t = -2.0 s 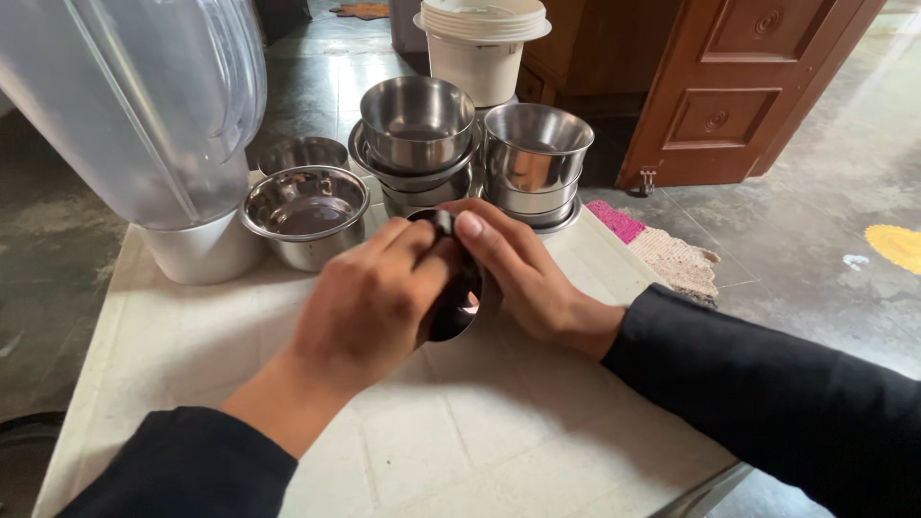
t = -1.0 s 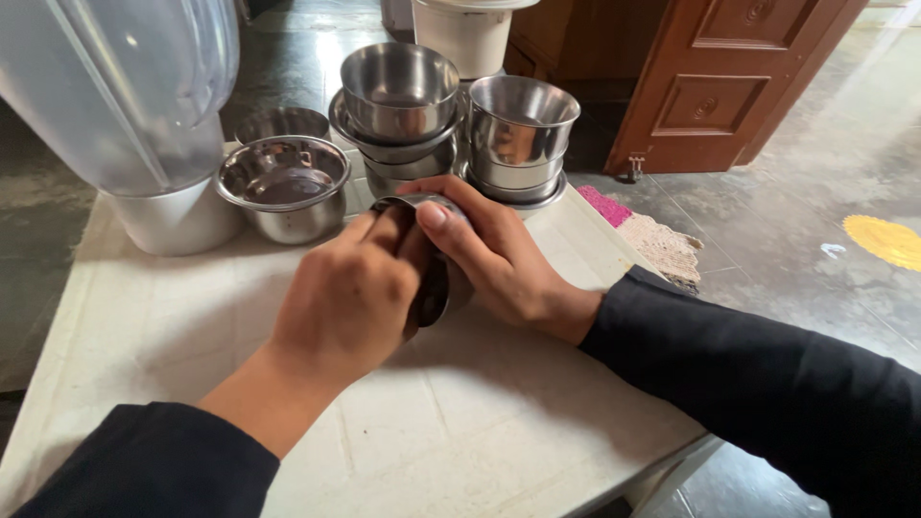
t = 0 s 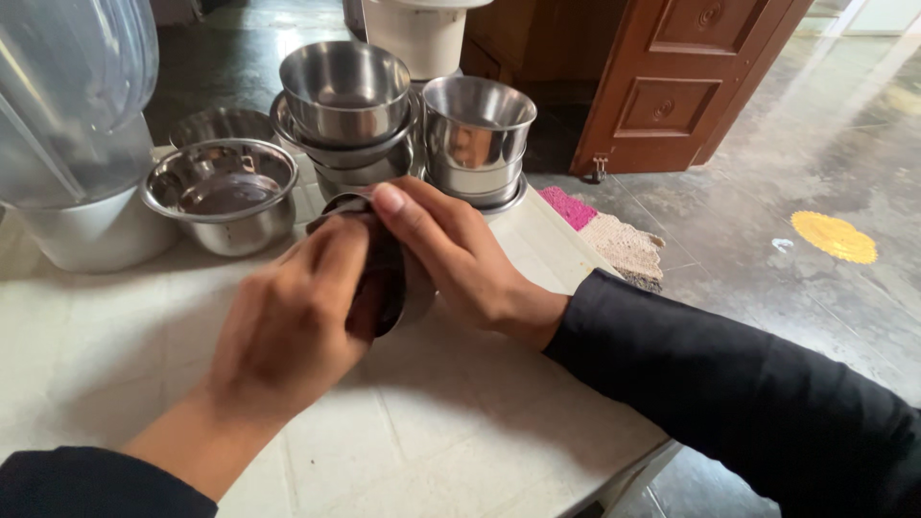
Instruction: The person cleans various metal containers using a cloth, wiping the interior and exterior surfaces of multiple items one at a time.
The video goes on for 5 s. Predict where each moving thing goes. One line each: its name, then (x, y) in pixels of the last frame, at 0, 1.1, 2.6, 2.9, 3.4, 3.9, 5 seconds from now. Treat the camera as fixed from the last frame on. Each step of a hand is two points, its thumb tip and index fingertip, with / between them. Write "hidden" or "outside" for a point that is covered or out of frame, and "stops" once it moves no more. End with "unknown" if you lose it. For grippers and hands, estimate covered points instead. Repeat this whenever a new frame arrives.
small steel bowl: (380, 265) (379, 262) (371, 289) (389, 272) (385, 277) (371, 287) (374, 316)
grey cloth: (360, 252) (373, 263) hidden (364, 239) (364, 202) (347, 205) (407, 238)
left hand: (355, 281)/(368, 225) (370, 293)/(375, 247) (329, 213)/(288, 253) (351, 207)/(304, 230) (391, 243)/(346, 169) (345, 223)/(338, 172) (381, 231)/(395, 194)
right hand: (384, 199)/(357, 209) (407, 178)/(370, 225) (388, 215)/(342, 222) (426, 173)/(358, 208) (427, 173)/(361, 225) (390, 214)/(352, 207) (387, 333)/(373, 242)

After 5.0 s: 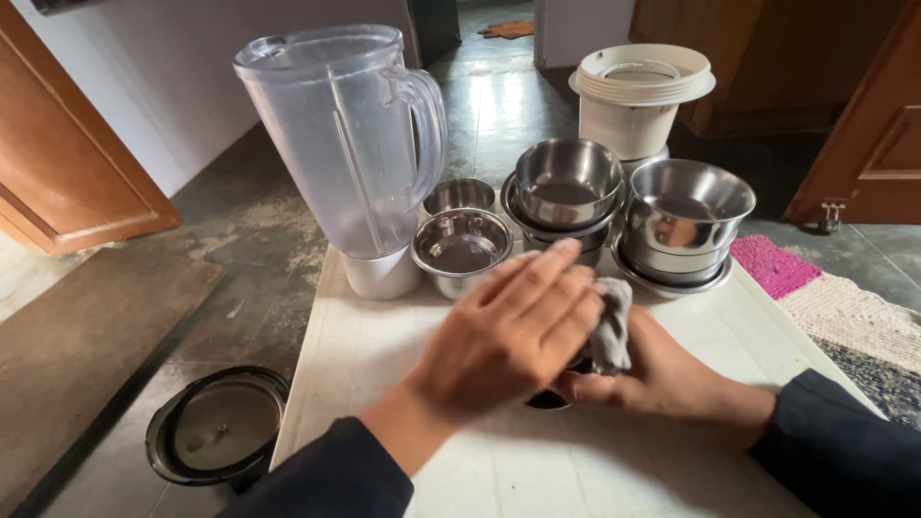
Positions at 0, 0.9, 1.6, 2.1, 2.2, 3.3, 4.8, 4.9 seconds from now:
small steel bowl: (558, 371) (570, 359) (569, 336) (547, 326) (547, 328) (559, 328) (629, 276) (625, 280)
grey cloth: (607, 325) (579, 320) (526, 330) (514, 367) (513, 367) (528, 355) (580, 392) (581, 393)
left hand: (585, 316)/(601, 288) (566, 316)/(564, 297) (497, 319)/(502, 282) (496, 327)/(532, 270) (492, 324)/(522, 271) (507, 328)/(524, 292) (575, 403)/(534, 232) (579, 411)/(540, 230)
right hand: (570, 389)/(564, 306) (560, 406)/(555, 329) (578, 349)/(582, 259) (566, 357)/(562, 277) (563, 357)/(564, 273) (600, 343)/(577, 303) (646, 265)/(636, 244) (642, 275)/(631, 253)

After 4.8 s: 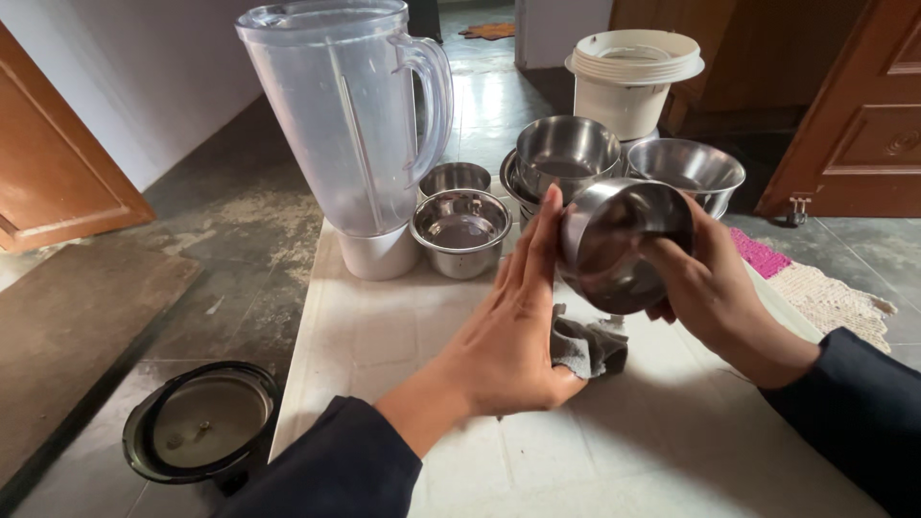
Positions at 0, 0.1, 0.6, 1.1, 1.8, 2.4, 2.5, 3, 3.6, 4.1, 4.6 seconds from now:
small steel bowl: (625, 245) (621, 248) (579, 236) (573, 251) (545, 296) (534, 323) (539, 318) (540, 293) (541, 287) (533, 300) (526, 322)
grey cloth: (584, 348) (585, 347) (559, 363) (534, 357) (526, 367) (515, 382) (519, 375) (534, 361) (519, 353) (517, 366) (511, 378)
left hand: (576, 364)/(541, 191) (582, 369)/(545, 190) (588, 312)/(531, 202) (506, 286)/(507, 284) (482, 244)/(522, 284) (485, 222)/(515, 274) (505, 246)/(484, 304) (483, 316)/(489, 296) (445, 303)/(456, 289) (447, 303)/(457, 294) (449, 303)/(474, 287)
right hand: (641, 232)/(630, 214) (638, 242)/(626, 223) (566, 322)/(600, 186) (579, 321)/(622, 301) (567, 375)/(565, 340) (568, 404)/(575, 362) (556, 400)/(563, 355) (555, 337)/(559, 327) (553, 355)/(569, 331) (541, 361)/(572, 339) (547, 385)/(559, 360)

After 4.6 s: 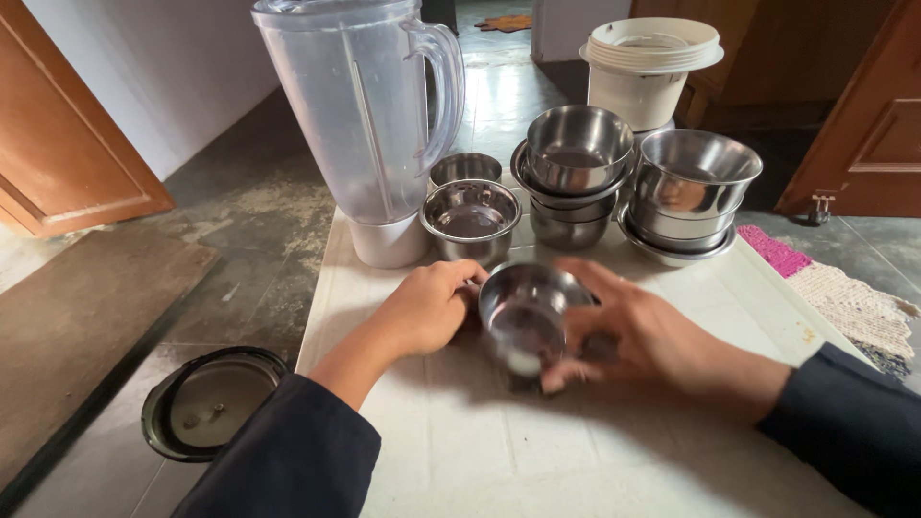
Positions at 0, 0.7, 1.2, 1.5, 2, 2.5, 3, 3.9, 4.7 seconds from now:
small steel bowl: (534, 315) (539, 271) (532, 290) (538, 275) (531, 299) (529, 321) (574, 288) (501, 278) (482, 285)
grey cloth: (518, 371) (518, 343) (520, 364) (521, 352) (514, 376) (516, 391) (538, 378) (598, 294) (493, 277)
left hand: (458, 294)/(482, 279) (457, 294)/(462, 296) (459, 295)/(466, 289) (459, 297)/(463, 297) (457, 297)/(466, 293) (460, 298)/(481, 286) (552, 338)/(535, 201) (535, 298)/(489, 285) (522, 306)/(490, 264)
right hand: (554, 378)/(567, 354) (543, 323)/(559, 288) (543, 349)/(563, 311) (540, 335)/(552, 293) (550, 356)/(550, 315) (550, 398)/(580, 365) (625, 280)/(583, 296) (598, 290)/(601, 280) (508, 258)/(477, 233)

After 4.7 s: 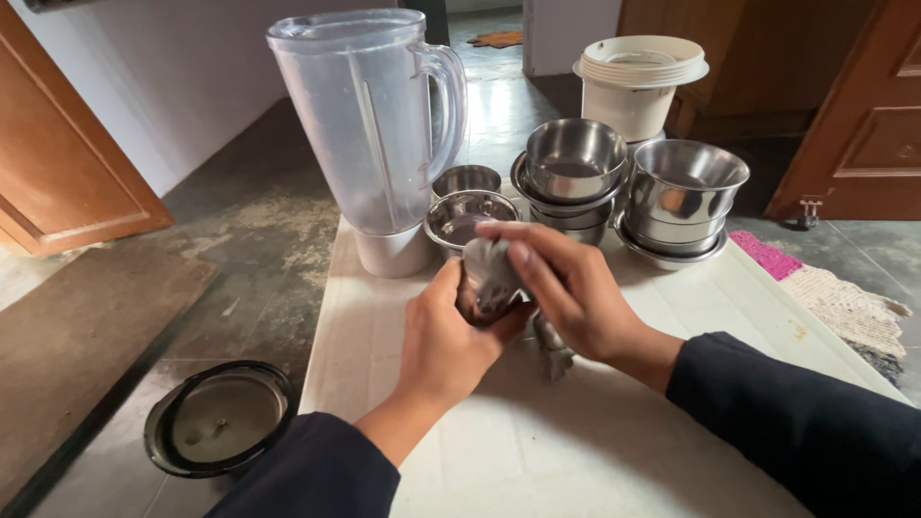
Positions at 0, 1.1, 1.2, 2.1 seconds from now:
grey cloth: (501, 276) (518, 278) (502, 279) (541, 275)
left hand: (526, 307)/(494, 268) (527, 329)/(487, 309) (524, 335)/(500, 296) (536, 337)/(511, 251)
right hand: (512, 260)/(481, 237) (538, 257)/(509, 236) (521, 299)/(498, 245) (566, 291)/(523, 226)

